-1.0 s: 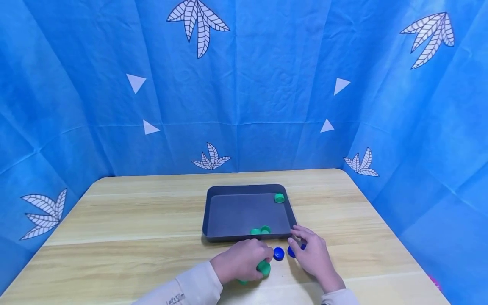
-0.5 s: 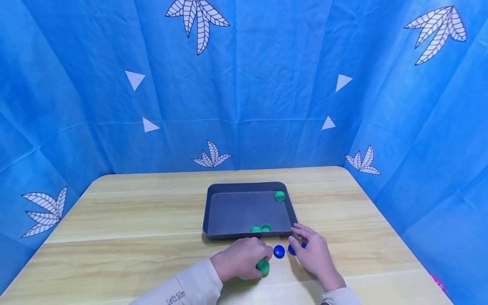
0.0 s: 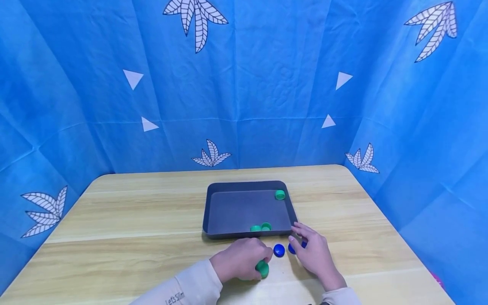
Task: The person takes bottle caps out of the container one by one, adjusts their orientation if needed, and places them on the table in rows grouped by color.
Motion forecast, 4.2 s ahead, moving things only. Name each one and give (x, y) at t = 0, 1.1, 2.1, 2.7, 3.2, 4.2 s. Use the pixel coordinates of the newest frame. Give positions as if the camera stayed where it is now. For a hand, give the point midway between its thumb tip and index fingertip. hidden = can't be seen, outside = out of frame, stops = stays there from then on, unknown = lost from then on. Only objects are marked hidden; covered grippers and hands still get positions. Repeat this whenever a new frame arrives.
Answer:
green bottle cap: (255, 229) hidden (255, 227) (251, 218) (250, 217) (257, 220)
left hand: (259, 272) (265, 245) (255, 224) (250, 221) (249, 222) (256, 225)

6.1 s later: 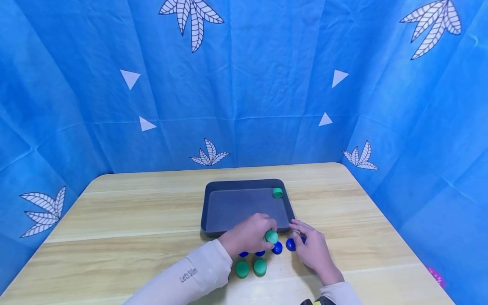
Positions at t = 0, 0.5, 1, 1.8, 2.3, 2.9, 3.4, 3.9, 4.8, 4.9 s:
green bottle cap: (271, 236) (276, 246) (280, 255) (285, 264) (283, 266) stops
green bottle cap: (264, 225) (264, 225) (264, 225) (264, 225) (264, 225) (264, 225) hidden hidden (270, 217) (271, 217)
left hand: (272, 242) (276, 252) (279, 260) (281, 271) (278, 272) (285, 268) (270, 226) (269, 229) (271, 220) (272, 222)

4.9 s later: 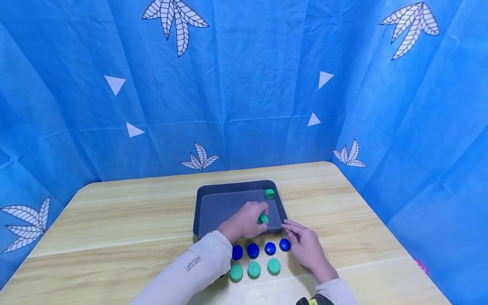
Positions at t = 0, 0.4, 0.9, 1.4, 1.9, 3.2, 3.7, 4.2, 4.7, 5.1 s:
green bottle cap: (263, 219) (270, 229) (272, 230) (278, 236) (283, 246) (291, 257) (293, 264) stops
left hand: (264, 223) (269, 233) (270, 236) (275, 244) (279, 252) (287, 263) (287, 266) (286, 267) (286, 269) (290, 260)
right hand: (283, 230) (283, 230) (279, 228) (287, 229) (289, 229) (290, 223) stops

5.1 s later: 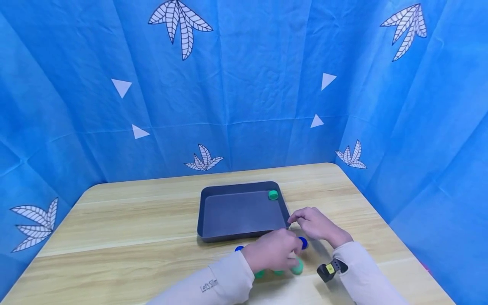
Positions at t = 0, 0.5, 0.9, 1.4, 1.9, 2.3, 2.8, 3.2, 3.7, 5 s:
green bottle cap: (273, 195) (273, 195) (273, 195) (273, 195) (272, 196) (272, 201) (272, 198) (272, 199) (275, 201) (289, 211)
left hand: (294, 261) (228, 231) (207, 237) (205, 241) stops
right hand: (292, 221) (287, 217) (281, 206) (270, 192) (268, 198) (268, 203) (264, 201) (267, 202) (269, 204) (282, 215)

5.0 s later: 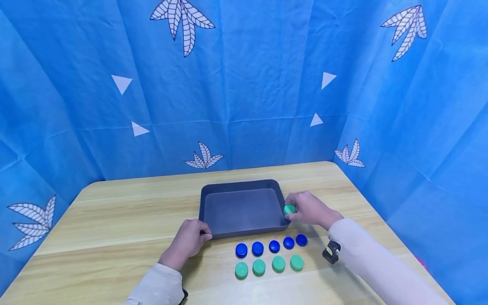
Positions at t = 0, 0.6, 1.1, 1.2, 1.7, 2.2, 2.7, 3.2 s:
green bottle cap: (290, 209) (296, 219) (303, 232) (306, 236) (310, 247) (312, 254) stops
right hand: (283, 213) (290, 224) (299, 239) (301, 242) (307, 253) (307, 262) stops

